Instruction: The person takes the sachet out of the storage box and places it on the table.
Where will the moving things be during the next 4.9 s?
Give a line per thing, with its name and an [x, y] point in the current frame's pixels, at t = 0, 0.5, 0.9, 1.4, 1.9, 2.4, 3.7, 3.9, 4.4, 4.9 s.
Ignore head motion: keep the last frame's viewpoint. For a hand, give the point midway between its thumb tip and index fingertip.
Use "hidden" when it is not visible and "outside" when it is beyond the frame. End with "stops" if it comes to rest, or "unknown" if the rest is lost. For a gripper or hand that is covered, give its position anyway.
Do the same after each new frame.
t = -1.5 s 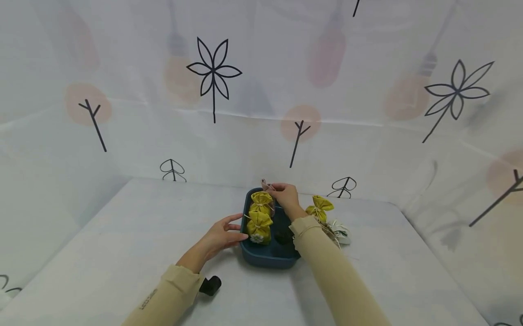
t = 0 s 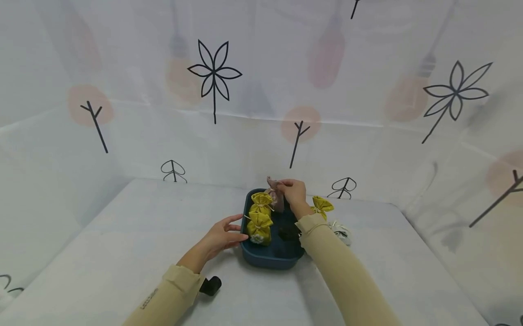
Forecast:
pink sachet: [276, 197] [277, 195] [278, 193] [282, 193] [287, 198] [291, 204] [335, 237] [340, 243] [355, 258] [354, 255]
right hand: [285, 185] [286, 180] [290, 178] [296, 178] [303, 181] [309, 188] [357, 220] [363, 227] [379, 243] [378, 241]

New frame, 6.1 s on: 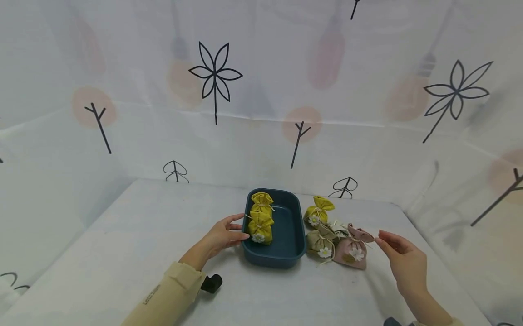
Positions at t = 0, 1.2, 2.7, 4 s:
right hand: [387, 234] [350, 226] [305, 211] [282, 190]

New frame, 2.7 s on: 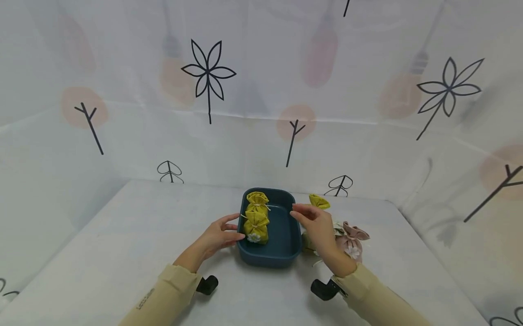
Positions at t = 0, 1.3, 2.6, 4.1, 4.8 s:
yellow sachet: [257, 205] [257, 205] [256, 205] [266, 199] [275, 206]
right hand: [300, 210] [278, 189] [266, 197] [282, 181] [293, 187]

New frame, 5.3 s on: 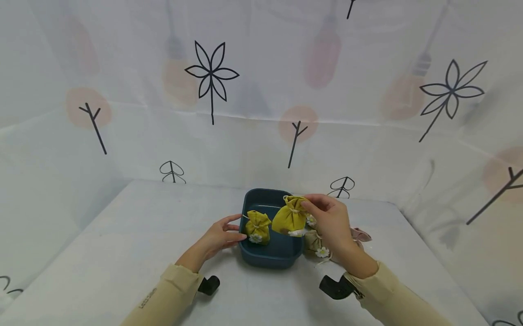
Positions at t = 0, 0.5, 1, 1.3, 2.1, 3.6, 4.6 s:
yellow sachet: [289, 218] [308, 229] [320, 243] [323, 249] [321, 261] [312, 270] [312, 270]
right hand: [310, 200] [330, 213] [342, 226] [345, 232] [340, 242] [317, 230] [291, 219]

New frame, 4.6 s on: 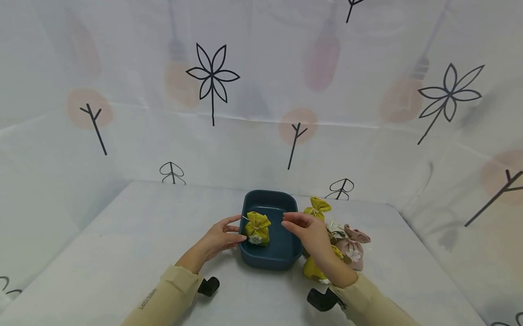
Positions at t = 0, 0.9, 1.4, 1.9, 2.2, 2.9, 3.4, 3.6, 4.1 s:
yellow sachet: [257, 231] [257, 231] [257, 231] [257, 231] [258, 230] [258, 226] [260, 227] [261, 230] [269, 237]
right hand: [291, 220] [272, 207] [266, 210] [265, 218] [266, 216] [270, 210] [274, 209] [276, 210] [286, 217]

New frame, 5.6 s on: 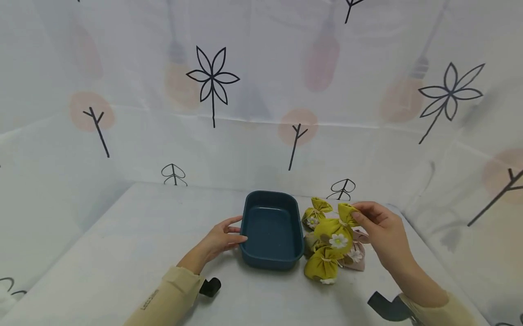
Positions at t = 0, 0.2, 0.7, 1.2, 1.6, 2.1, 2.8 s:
yellow sachet: [335, 233] [347, 230] [360, 224] [366, 217] [363, 223] [361, 227] [361, 230]
right hand: [360, 210] [372, 208] [386, 203] [390, 198] [385, 204] [379, 213] [377, 218]

